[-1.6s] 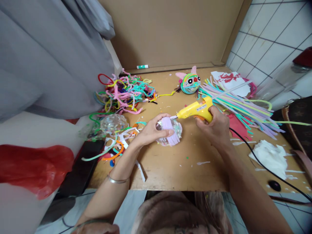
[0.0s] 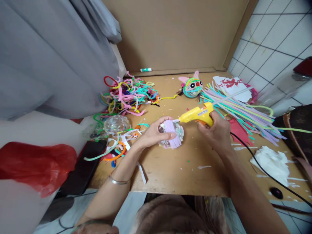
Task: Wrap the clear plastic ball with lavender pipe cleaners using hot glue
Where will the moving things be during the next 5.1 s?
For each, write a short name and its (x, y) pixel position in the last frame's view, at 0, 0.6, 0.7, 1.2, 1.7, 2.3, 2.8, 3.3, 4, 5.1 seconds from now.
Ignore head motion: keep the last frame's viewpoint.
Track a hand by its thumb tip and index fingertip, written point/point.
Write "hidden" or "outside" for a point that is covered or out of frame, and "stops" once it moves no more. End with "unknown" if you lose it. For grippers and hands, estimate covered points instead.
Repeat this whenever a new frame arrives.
yellow hot glue gun: (198, 114) (200, 113) (199, 113) (199, 114) (202, 112) (209, 115) stops
right hand: (200, 122)/(204, 119) (200, 122)/(206, 120) (200, 122)/(206, 121) (200, 123)/(205, 120) (201, 121)/(208, 120) (207, 118)/(216, 117) (180, 121)/(178, 122) (179, 128)/(178, 127) (178, 130)/(176, 130) (178, 132)/(175, 134)

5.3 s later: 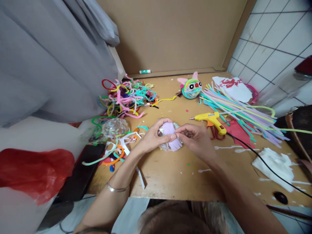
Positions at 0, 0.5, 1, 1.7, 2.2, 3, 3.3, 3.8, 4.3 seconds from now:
left hand: (177, 136)/(172, 123) (177, 137)/(173, 125) (178, 137)/(173, 124) (177, 136)/(177, 128) (181, 147)/(177, 128) (181, 148)/(177, 126) (181, 148)/(177, 128) (180, 148)/(175, 125) (178, 146)/(174, 125)

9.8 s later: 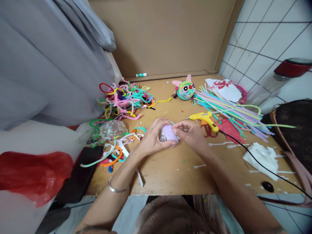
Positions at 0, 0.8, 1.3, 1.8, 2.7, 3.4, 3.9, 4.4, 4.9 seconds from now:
clear plastic ball with lavender pipe cleaners: (169, 133) (169, 134) (169, 133) (164, 130) (168, 130) (169, 139) stops
yellow hot glue gun: (203, 118) (203, 118) (203, 118) (203, 118) (206, 105) (202, 128) (198, 128) (194, 128) (195, 128)
left hand: (176, 144)/(173, 125) (176, 144)/(173, 126) (174, 142)/(170, 125) (169, 134)/(164, 119) (171, 133)/(167, 119) (171, 143)/(165, 126) stops
right hand: (173, 131)/(173, 129) (172, 131)/(173, 129) (174, 124)/(180, 124) (203, 102)/(202, 111) (201, 115)/(208, 113) (197, 132)/(205, 131) (196, 131)/(202, 127) (193, 132)/(199, 131) (194, 132)/(199, 131)

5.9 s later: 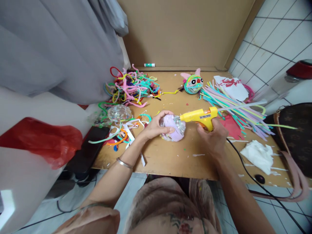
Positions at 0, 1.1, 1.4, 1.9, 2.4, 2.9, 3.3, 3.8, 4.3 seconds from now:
yellow hot glue gun: (201, 116) (200, 117) (201, 116) (201, 116) (200, 116) (215, 112) (208, 115) (211, 118) (211, 118)
right hand: (199, 124)/(205, 127) (199, 125)/(205, 128) (200, 124)/(206, 128) (200, 125)/(206, 128) (199, 124)/(206, 128) (210, 116)/(221, 117) (205, 116)/(210, 113) (177, 117)/(178, 118) (175, 119)/(178, 120)

